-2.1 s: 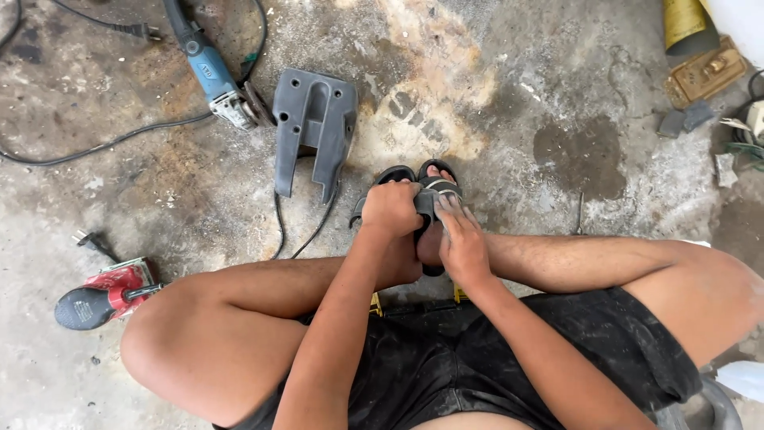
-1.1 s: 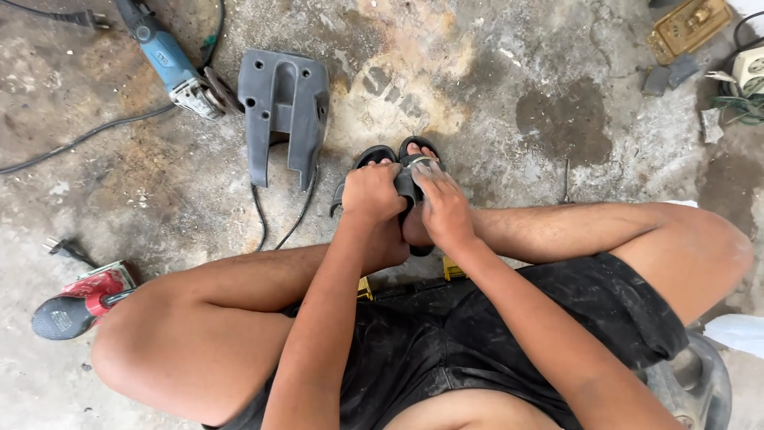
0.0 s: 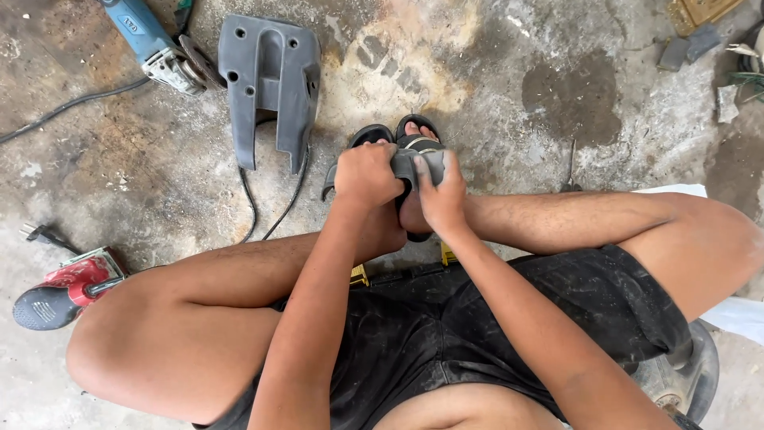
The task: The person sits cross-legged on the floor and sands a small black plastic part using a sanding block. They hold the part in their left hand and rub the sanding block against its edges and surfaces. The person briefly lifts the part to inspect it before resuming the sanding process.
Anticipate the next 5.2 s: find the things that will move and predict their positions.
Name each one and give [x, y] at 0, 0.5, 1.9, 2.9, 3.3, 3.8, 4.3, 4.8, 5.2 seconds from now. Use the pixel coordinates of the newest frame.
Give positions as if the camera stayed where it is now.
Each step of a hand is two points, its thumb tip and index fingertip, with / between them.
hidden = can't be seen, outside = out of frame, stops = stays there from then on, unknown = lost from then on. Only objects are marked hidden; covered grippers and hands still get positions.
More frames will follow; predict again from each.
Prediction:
gray sanding block: [433, 166] [435, 183] [437, 181] [436, 152] [437, 184] [434, 164] [434, 169] [456, 176] [440, 175]
right hand: [415, 157]/[428, 166] [418, 163]/[444, 162] [414, 163]/[425, 180] [414, 147]/[425, 164] [413, 164]/[421, 184] [413, 152]/[426, 177] [414, 159]/[425, 180] [445, 179]/[450, 184] [438, 176]/[446, 168]

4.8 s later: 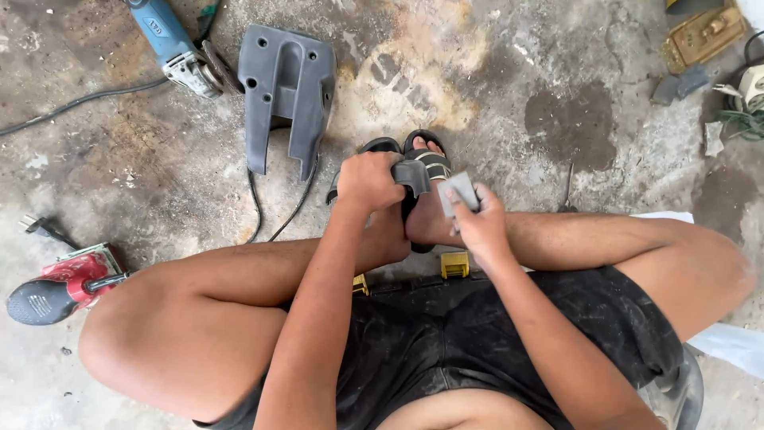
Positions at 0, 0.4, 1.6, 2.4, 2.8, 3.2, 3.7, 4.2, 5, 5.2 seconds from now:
gray sanding block: [458, 193] [443, 191] [437, 165] [443, 179] [432, 172] [433, 173] [442, 184] [454, 182] [439, 181] [432, 169]
right hand: [448, 195]/[453, 200] [441, 192]/[448, 185] [425, 157]/[433, 173] [435, 180]/[428, 162] [441, 201]/[425, 171] [437, 205]/[427, 169] [448, 200]/[444, 172] [456, 179]/[447, 164] [438, 167]/[438, 170] [418, 151]/[426, 169]

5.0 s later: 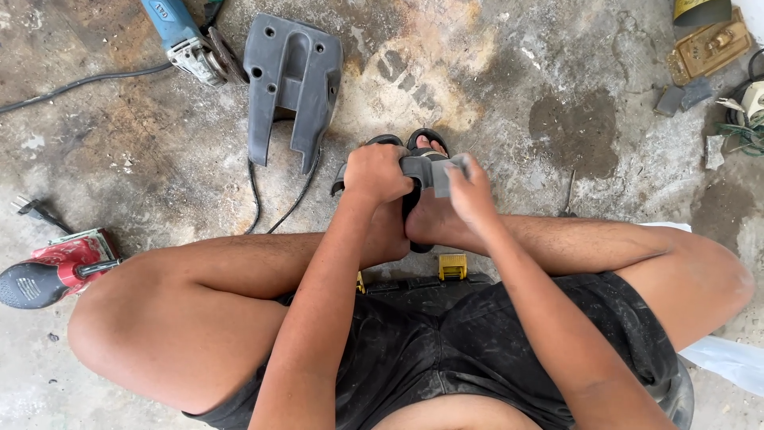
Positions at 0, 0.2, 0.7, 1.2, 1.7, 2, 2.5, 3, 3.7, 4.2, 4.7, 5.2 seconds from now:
gray sanding block: [444, 178] [438, 166] [440, 158] [441, 158] [446, 175] [437, 159] [437, 170] [462, 187] [442, 189] [444, 192] [439, 188] [440, 198]
right hand: [444, 164]/[443, 167] [425, 146]/[432, 166] [428, 143]/[436, 165] [432, 144]/[438, 166] [439, 156]/[433, 165] [434, 149]/[433, 169] [428, 163]/[442, 177] [462, 165]/[463, 184] [443, 200]/[429, 174] [445, 204]/[432, 179] [442, 203]/[429, 176] [443, 210]/[429, 182]

